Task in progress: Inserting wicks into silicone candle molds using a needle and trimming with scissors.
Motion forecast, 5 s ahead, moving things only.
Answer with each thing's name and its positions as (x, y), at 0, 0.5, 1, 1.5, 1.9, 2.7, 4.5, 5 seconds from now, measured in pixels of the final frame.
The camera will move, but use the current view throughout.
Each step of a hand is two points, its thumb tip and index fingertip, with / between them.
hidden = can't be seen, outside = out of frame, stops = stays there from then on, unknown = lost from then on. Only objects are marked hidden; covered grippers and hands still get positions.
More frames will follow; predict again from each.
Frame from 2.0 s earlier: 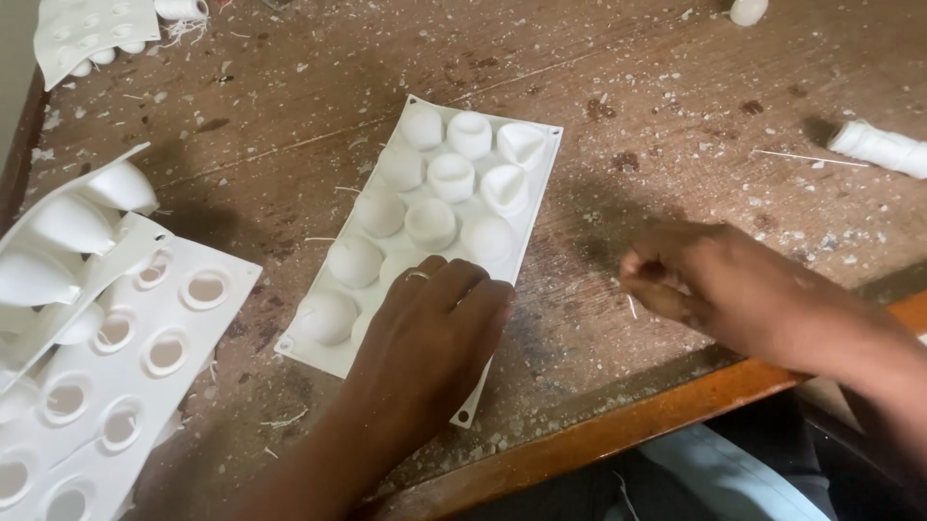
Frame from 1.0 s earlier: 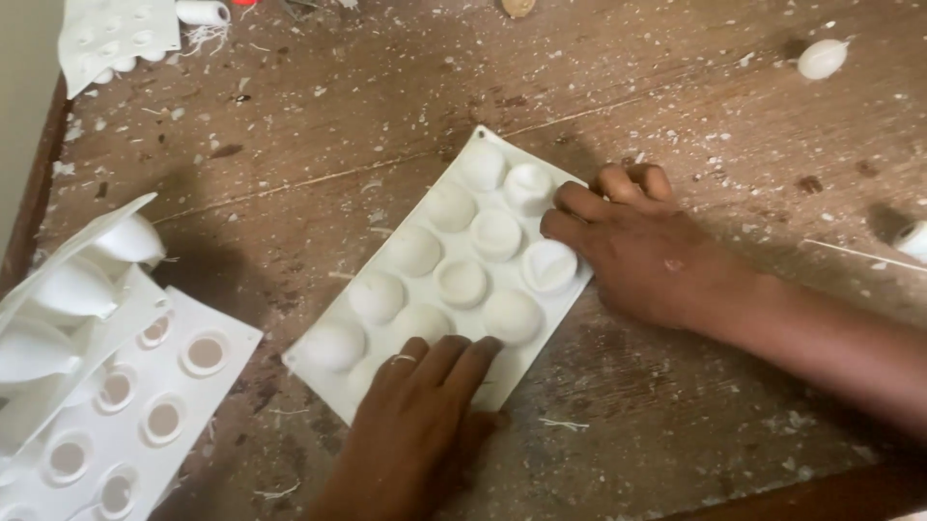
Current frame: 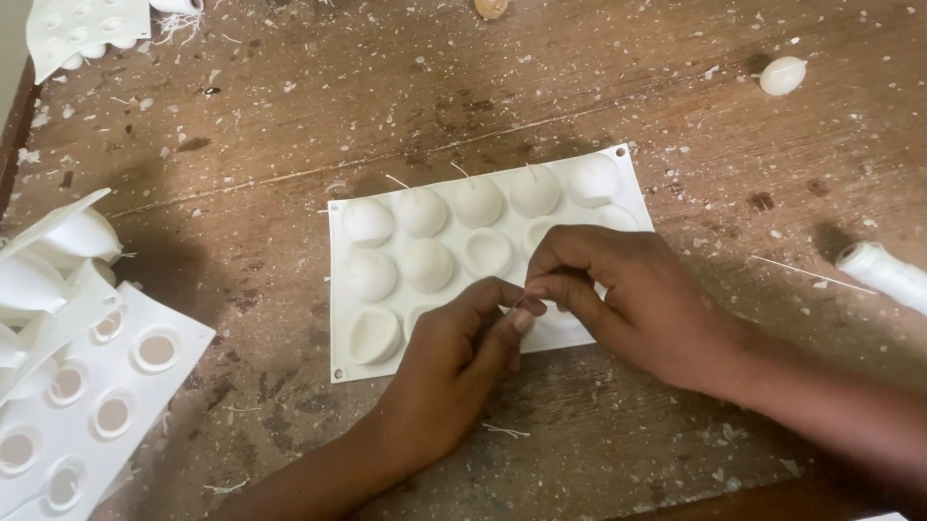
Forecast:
spool of white wick thread: (886, 274) (895, 267) (614, 214) (556, 270) (558, 275) (558, 259) (672, 213) (773, 107)
long metal needle: hidden (477, 262) (488, 266) (497, 270) hidden hidden hidden hidden
length of white wick thread: hidden hidden hidden hidden hidden hidden (311, 171) (353, 122)
left hand: (524, 318)/(533, 322) (470, 286)/(482, 273) (528, 284)/(520, 270) (540, 274)/(524, 235) (538, 273)/(543, 244) (548, 324)/(569, 300) unknown
right hand: (537, 288)/(536, 282) (840, 244)/(853, 203) (616, 216)/(569, 170) (562, 269)/(531, 223) (557, 277)/(535, 230) (556, 271)/(541, 240) (682, 218)/(644, 206) (797, 61)/(724, 101)

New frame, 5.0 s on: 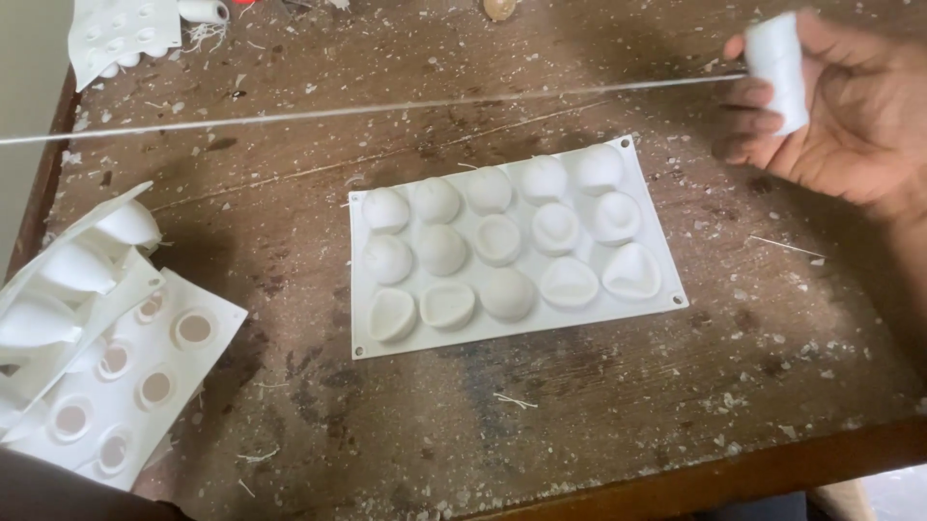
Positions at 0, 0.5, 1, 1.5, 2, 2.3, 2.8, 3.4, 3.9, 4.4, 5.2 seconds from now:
spool of white wick thread: (776, 74) outside outside outside stops
long metal needle: hidden hidden hidden (512, 173) (514, 180) (506, 178) (554, 177) (556, 183) (558, 186) (561, 189) (569, 215)
length of white wick thread: (369, 107) (541, 145) (712, 177) (756, 147) (773, 146) (772, 153) (763, 153) stops
right hand: (796, 24)/(725, 68) (917, 4)/outside (926, 67)/outside (561, 154)/(522, 151) (562, 188)/(553, 179) (575, 183)/(567, 176) (581, 171)/(567, 167) (579, 175)/(566, 169) (577, 178)/(564, 175) (577, 181)/(568, 180) (575, 178)/(568, 187)

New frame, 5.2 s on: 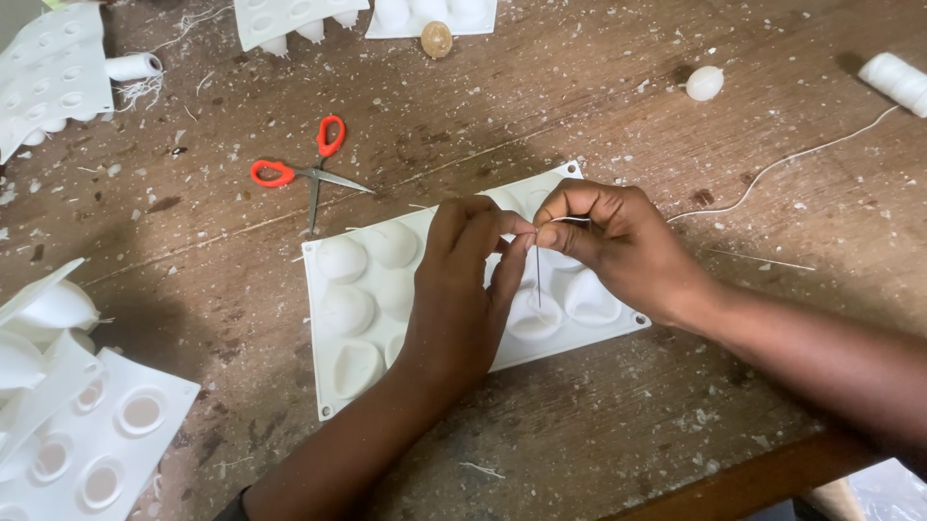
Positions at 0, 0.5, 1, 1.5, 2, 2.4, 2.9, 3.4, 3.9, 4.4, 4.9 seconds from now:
long metal needle: (537, 272) (534, 290) (567, 261) (581, 263) (627, 177) (639, 167) (653, 156) (546, 209) (404, 267) (445, 282) (410, 259)
red-handled scissors: (311, 171) (311, 171) (314, 172) (307, 178) (284, 189) (331, 208) (567, 428) (528, 439) stops
length of white wick thread: (705, 211) (697, 213) (708, 211) (727, 199) (653, 243) (737, 199) (645, 309) (647, 307) (614, 262) (613, 268) (597, 273)
left hand: (527, 247)/(520, 226) (481, 223)/(476, 210) (297, 194)/(301, 179) (302, 212)/(295, 208) (286, 225)/(279, 222) (293, 273)/(309, 266) (494, 385)/(485, 383) (337, 264)/(309, 271) (368, 320)/(349, 257) (353, 298)/(344, 271) (404, 303)/(391, 260)
right hand: (540, 237)/(534, 245) (533, 256)/(524, 259) (556, 237)/(547, 239) (576, 198)/(564, 201) (640, 124)/(628, 130) (845, 6)/(818, 29) (684, 64)/(672, 78) (593, 154)/(586, 154) (447, 207)/(443, 200) (479, 229)/(474, 222) (452, 241)/(454, 237)

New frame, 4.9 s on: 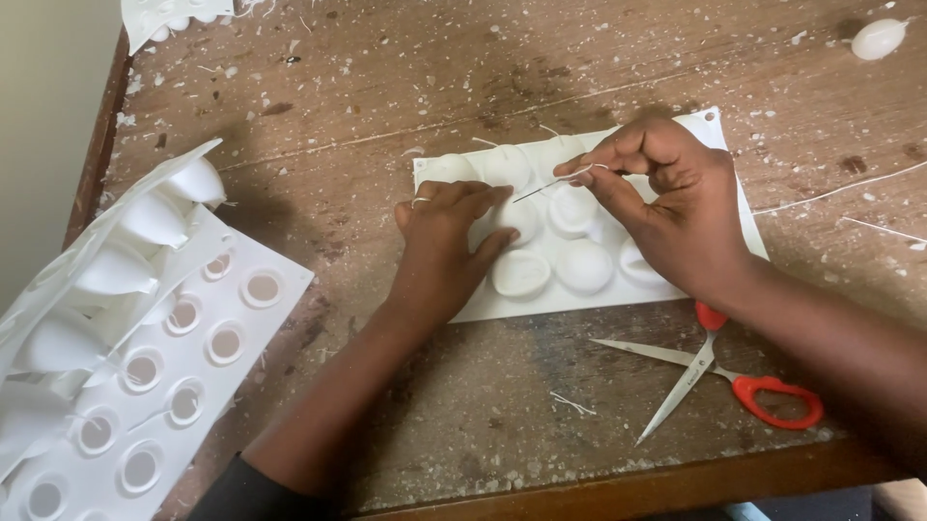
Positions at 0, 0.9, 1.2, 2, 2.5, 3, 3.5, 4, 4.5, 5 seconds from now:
white silicone mold with 15 domed cavities: (579, 220) (580, 218) (582, 218) (569, 220) (581, 198) (575, 193) (573, 193) (560, 196) (551, 201) (546, 201)
long metal needle: (542, 188) (524, 186) (514, 191) (502, 179) (496, 164) hidden hidden hidden hidden hidden
length of white wick thread: (797, 203) (811, 200) (808, 190) (841, 192) (841, 192) (780, 176) (786, 181) (784, 182) (760, 168) (746, 164)
left hand: (513, 239)/(505, 194) (515, 236)/(499, 201) (511, 233)/(508, 220) (501, 209)/(497, 196) (496, 187)/(492, 177) (497, 180)/(491, 173) (493, 183)/(485, 175) (486, 199)/(478, 188) (499, 218)/(484, 197) (495, 216)/(491, 193)
right hand: (590, 173)/(594, 168) (544, 166)/(550, 149) (507, 162)/(515, 143) (526, 174)/(531, 146) (544, 320)/(557, 292) (527, 258)/(532, 214) (517, 302)/(514, 253) (581, 336)/(583, 341) (561, 190)/(554, 183) (561, 173)/(559, 176)

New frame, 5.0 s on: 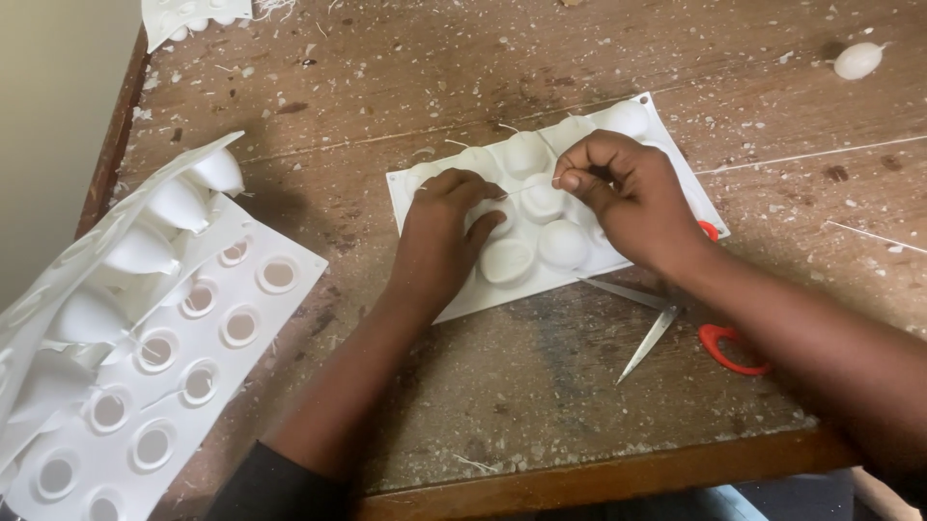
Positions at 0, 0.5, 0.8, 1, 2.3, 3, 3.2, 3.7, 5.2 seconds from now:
long metal needle: hidden (581, 138) (550, 156) (732, 220) hidden hidden hidden hidden hidden
red-handled scissors: (671, 310) (671, 310) (671, 310) (671, 310) (614, 247) (540, 207) (538, 211) (548, 222) (616, 340)
length of white wick thread: (739, 166) (743, 168) (788, 179) (733, 190) (722, 150) (726, 165) (731, 171) (735, 163) (888, 161)
left hand: (501, 220)/(498, 198) (503, 220)/(496, 196) (507, 205)/(497, 197) (494, 193)/(488, 185) (471, 181)/(468, 173) (472, 179)/(469, 170) (471, 179)/(469, 173) (471, 177)/(468, 170) (638, 256)/(626, 244)
right hand: (565, 180)/(564, 184) (582, 166)/(575, 171) (601, 179)/(592, 169) (743, 225)/(746, 223) (676, 303)/(686, 243) (568, 240)/(597, 207) (569, 240)/(606, 213) (580, 244)/(618, 224) (772, 252)/(774, 252)

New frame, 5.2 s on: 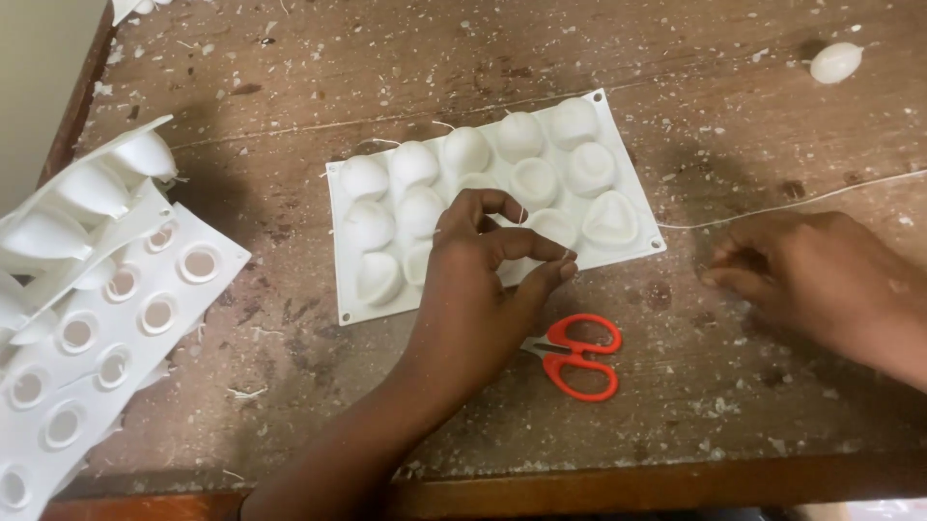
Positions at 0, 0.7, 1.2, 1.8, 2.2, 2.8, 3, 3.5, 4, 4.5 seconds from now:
long metal needle: hidden (583, 228) (569, 221) (551, 213) (542, 232) (522, 268) (530, 265) stops
length of white wick thread: (710, 223) (766, 205) (724, 233) (727, 228) (732, 231) stops
left hand: (566, 271)/(558, 257) (539, 234)/(545, 224) (527, 223)/(527, 213) (528, 220)/(535, 212) (519, 210)/(524, 207) (540, 227)/(541, 217) (535, 221)/(537, 217) (535, 224)/(539, 228) (542, 239)/(541, 240) (542, 239)/(541, 241)
right hand: (719, 273)/(725, 272) (606, 248)/(600, 242) (553, 226)/(545, 229) (555, 223)/(546, 212) (569, 220)/(569, 215) (553, 242)/(556, 238) (557, 233)/(551, 209) (560, 215)/(557, 214) (554, 231)/(544, 226) (555, 235)/(545, 232)

